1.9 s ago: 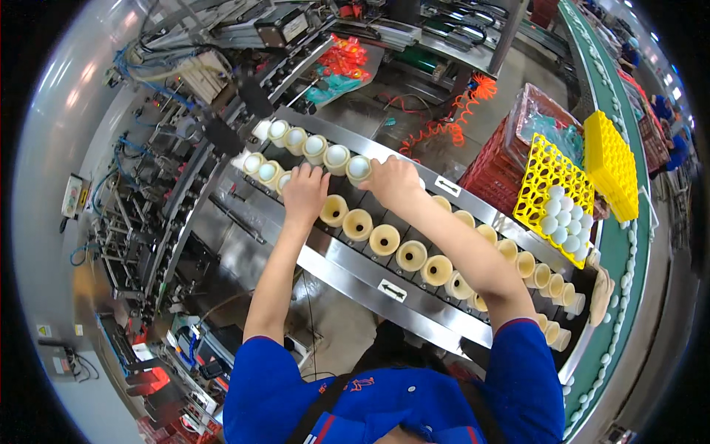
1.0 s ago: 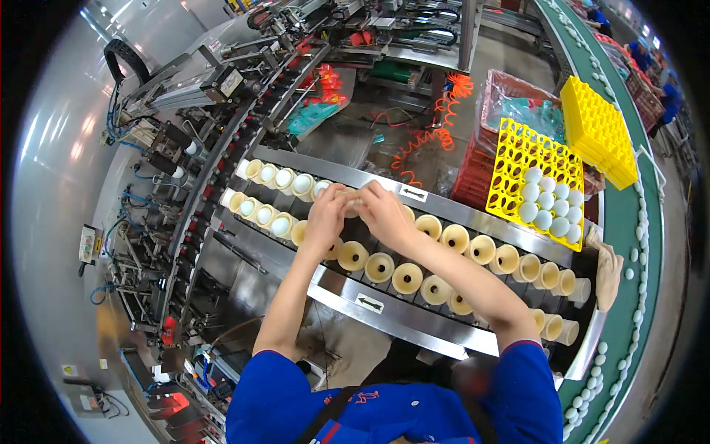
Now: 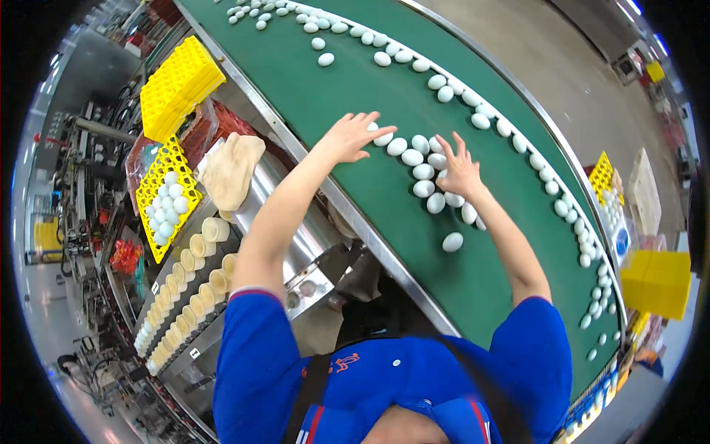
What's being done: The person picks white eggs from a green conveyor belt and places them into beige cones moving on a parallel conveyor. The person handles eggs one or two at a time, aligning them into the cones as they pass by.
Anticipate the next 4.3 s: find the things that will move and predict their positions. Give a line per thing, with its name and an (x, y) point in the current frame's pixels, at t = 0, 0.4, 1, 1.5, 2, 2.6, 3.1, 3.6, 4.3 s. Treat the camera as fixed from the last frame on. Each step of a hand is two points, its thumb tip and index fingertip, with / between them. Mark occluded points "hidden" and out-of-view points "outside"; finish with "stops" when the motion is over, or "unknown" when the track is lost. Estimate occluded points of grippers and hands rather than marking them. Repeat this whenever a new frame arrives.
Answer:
handful of white eggs: (379, 135) (400, 141) (250, 224) (165, 370) (150, 361) (146, 363) (144, 365) hidden hidden
handful of white eggs: (440, 159) (423, 135) (434, 126) (277, 180) (147, 311) (160, 308) (156, 314) hidden hidden
handful of white eggs: hidden hidden hidden hidden hidden hidden hidden (228, 170) (352, 88)
handful of white eggs: hidden hidden hidden hidden hidden hidden hidden (255, 193) (395, 110)
left hand: (366, 154)/(394, 128) (401, 155)/(409, 134) (248, 196)/(268, 175) (153, 363)/(158, 358) (157, 358)/(151, 360) (150, 345)/(142, 341) (149, 340)/(144, 337) (157, 306)/(153, 298) (370, 114)/(366, 92)
right hand: (444, 179)/(437, 138) (424, 147)/(422, 122) (427, 127)/(434, 111) (251, 165)/(262, 163) (153, 317)/(146, 310) (170, 317)/(155, 298) (149, 317)/(149, 301) (176, 292)/(169, 284) (392, 113)/(393, 94)

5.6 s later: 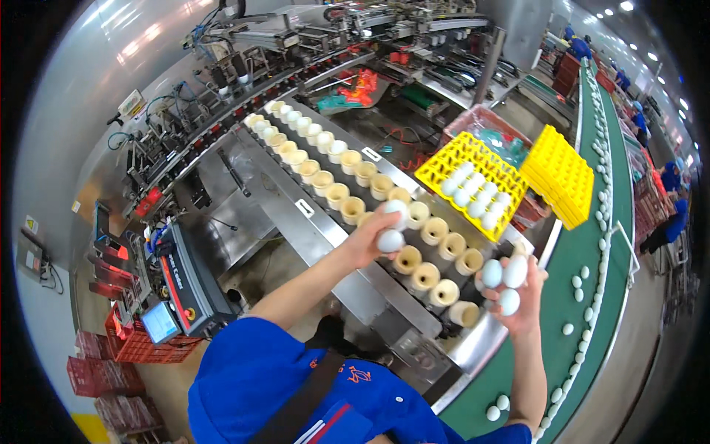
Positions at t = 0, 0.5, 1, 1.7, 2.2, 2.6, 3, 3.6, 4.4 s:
handful of white eggs: (392, 226) (262, 128) (262, 120) (270, 139) (263, 136) hidden hidden hidden hidden
handful of white eggs: (506, 281) (297, 130) (309, 116) (311, 111) (311, 111) (311, 111) hidden hidden hidden
handful of white eggs: hidden hidden hidden hidden hidden hidden (522, 348) (530, 381) (522, 392)
left hand: (398, 214)/(403, 211) (287, 141)/(274, 133) (280, 136)/(277, 127) (282, 143)/(286, 142) (271, 139)/(278, 136) (287, 135)/(288, 129) (296, 121)/(299, 116) (554, 336)/(551, 323) (530, 394)/(544, 386)
right hand: (532, 259)/(507, 261) (324, 156)/(335, 155) (344, 164)/(362, 150) (371, 157)/(374, 159) (367, 165)/(367, 159) (362, 188)/(363, 180) (353, 242)/(352, 229) (528, 377)/(533, 387) (508, 390)/(522, 387)

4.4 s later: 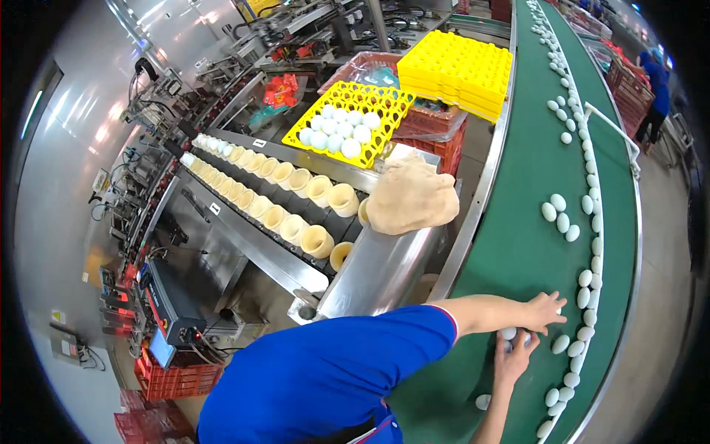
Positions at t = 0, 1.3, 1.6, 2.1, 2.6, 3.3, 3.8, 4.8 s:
handful of white eggs: (552, 312) (205, 182) (188, 159) (189, 156) (184, 156) hidden hidden hidden
handful of white eggs: (513, 336) (246, 190) (237, 156) (242, 152) (242, 156) hidden hidden hidden
handful of white eggs: hidden hidden hidden hidden hidden outside (463, 431) (287, 318)
handful of white eggs: hidden hidden hidden hidden hidden (550, 420) (550, 420) (517, 425)
left hand: (544, 334)/(560, 319) (218, 185)/(215, 174) (197, 162)/(191, 158) (207, 158)/(209, 154) (207, 155)/(206, 147) (299, 219)/(316, 216) (438, 422)/(465, 429) (331, 298)/(352, 269)
right hand: (500, 336)/(520, 329) (244, 173)/(252, 171) (230, 158)/(235, 145) (235, 157)/(242, 151) (247, 143)/(254, 147) (372, 325)/(391, 320) (529, 422)/(561, 418) (527, 410)/(531, 401)

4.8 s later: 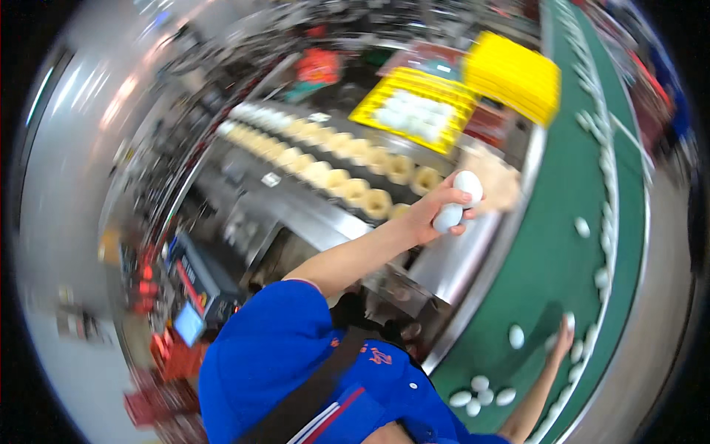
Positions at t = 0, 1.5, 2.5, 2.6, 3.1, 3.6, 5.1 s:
handful of white eggs: (458, 201) (232, 129) hidden hidden hidden hidden hidden
handful of white eggs: (561, 331) (257, 140) hidden hidden hidden hidden hidden
handful of white eggs: hidden hidden (534, 335) (534, 335) (537, 311) (549, 330) (274, 110)
handful of white eggs: hidden hidden (506, 385) (510, 379) (490, 378) (575, 326) (277, 123)
left hand: (466, 197)/(469, 182) (257, 123)/(256, 123) (496, 305)/(511, 303) (526, 327)/(535, 315) (539, 323)/(542, 308) (560, 322)/(556, 321) (278, 114)/(280, 105)
right hand: (566, 317)/(566, 314) (261, 154)/(264, 137) (484, 346)/(517, 348) (496, 370)/(530, 377) (475, 364)/(496, 369) (582, 308)/(573, 313) (280, 139)/(288, 124)

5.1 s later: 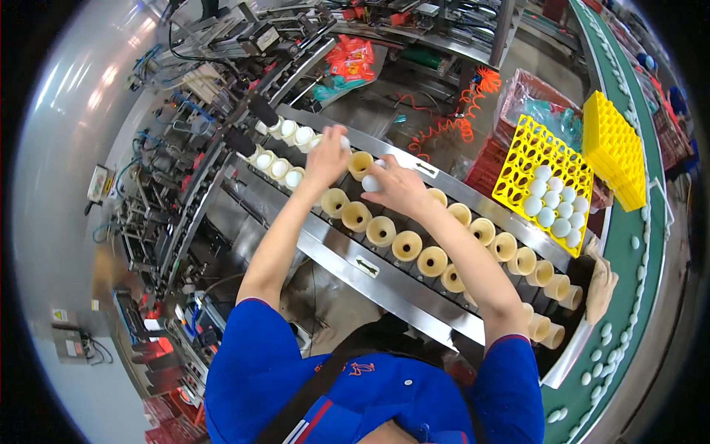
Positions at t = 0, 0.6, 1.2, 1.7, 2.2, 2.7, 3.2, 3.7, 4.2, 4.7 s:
handful of white eggs: (374, 178) (409, 186) hidden hidden hidden hidden hidden hidden hidden hidden
handful of white eggs: hidden hidden hidden (589, 387) (590, 361) (531, 424) (549, 438) (309, 176) (315, 180) (308, 180)
handful of white eggs: hidden hidden hidden hidden (588, 408) (575, 420) (605, 412) (454, 231) (422, 195) (440, 217)
left hand: (345, 148)/(345, 134) (352, 177)/(353, 171) (332, 184)/(329, 168) (584, 389)/(592, 387) (582, 366)/(587, 363) (527, 426)/(532, 415) (556, 438)/(553, 435) (321, 178)/(312, 164) (320, 195)/(321, 171) (316, 183)/(314, 181)
right hand: (367, 195)/(373, 171) (416, 191)/(416, 178) (432, 309)/(426, 293) (560, 397)/(579, 390) (582, 409)/(592, 408) (569, 422)/(581, 418) (615, 409)/(620, 389) (441, 234)/(445, 197) (416, 219)/(440, 197) (433, 243)/(444, 220)

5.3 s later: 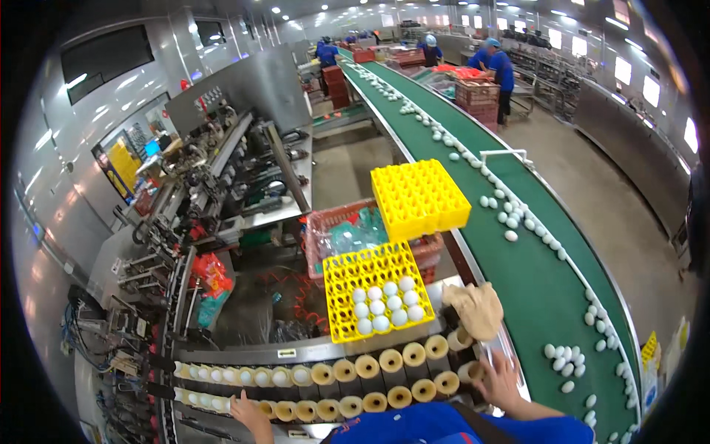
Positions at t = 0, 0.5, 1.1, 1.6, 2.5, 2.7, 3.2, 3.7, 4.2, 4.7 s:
handful of white eggs: hidden hidden hidden hidden (535, 306) (536, 303) (571, 308) (361, 418) (215, 388) (234, 396)
handful of white eggs: hidden hidden hidden hidden hidden hidden (581, 298) (585, 284) (484, 321) (287, 371)
left hand: (249, 404)/(242, 393) (333, 392)/(326, 377) (318, 428)/(327, 420) (475, 69)/(443, 37) (534, 314)/(536, 302) (534, 309)/(538, 298) (576, 292)/(576, 295) (352, 413)/(345, 401) (233, 390)/(223, 380) (252, 386)/(250, 382)
right hand: (473, 382)/(482, 359) (477, 397)/(486, 378) (481, 389)/(486, 375) (475, 389)/(485, 375) (551, 313)/(555, 309) (553, 319)/(560, 308) (582, 311)/(581, 297) (584, 277)/(584, 275) (486, 312)/(471, 314) (285, 373)/(287, 367)

